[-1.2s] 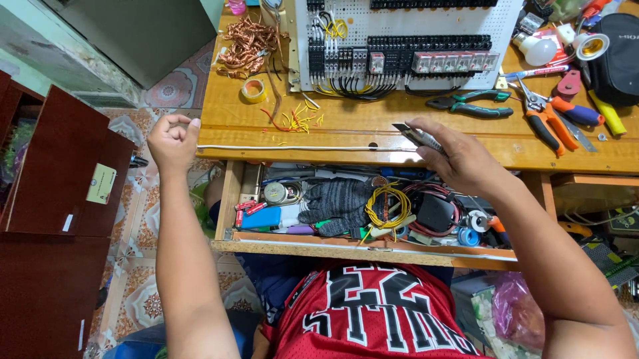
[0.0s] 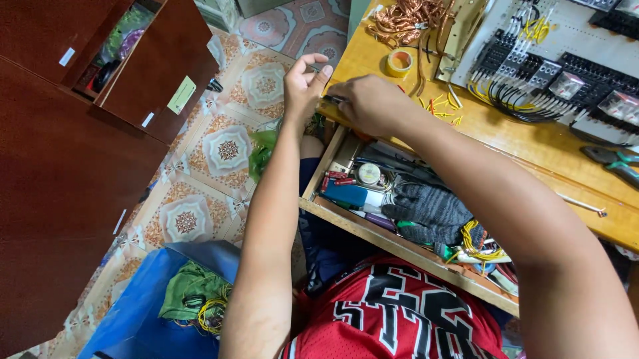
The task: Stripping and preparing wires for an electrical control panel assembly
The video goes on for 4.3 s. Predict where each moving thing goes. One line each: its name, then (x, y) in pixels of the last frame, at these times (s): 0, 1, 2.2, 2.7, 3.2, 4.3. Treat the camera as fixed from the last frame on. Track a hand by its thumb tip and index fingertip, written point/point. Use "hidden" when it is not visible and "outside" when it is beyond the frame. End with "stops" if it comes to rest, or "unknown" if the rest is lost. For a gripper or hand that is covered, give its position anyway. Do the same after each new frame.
utility knife: (337, 99) (335, 95) (342, 97) (343, 97) (348, 100) (355, 99)
long white insulated wire: (571, 199) (456, 155) (457, 154) (463, 155) (465, 155) (452, 150)
right hand: (344, 104)/(331, 98) (348, 96)/(343, 100) (358, 98)/(355, 104) (341, 99)/(354, 102) (349, 107)/(345, 103) (367, 107)/(366, 111)

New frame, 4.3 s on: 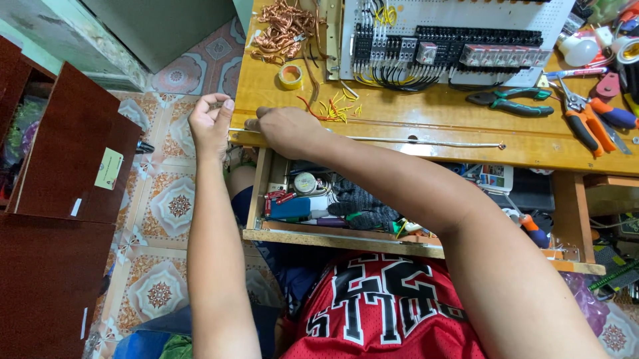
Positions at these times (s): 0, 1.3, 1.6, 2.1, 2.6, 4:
utility knife: (255, 125) (318, 132) (320, 136) (320, 138) (330, 135) (323, 131)
left hand: (230, 100)/(227, 96) (237, 120)/(237, 123) stops

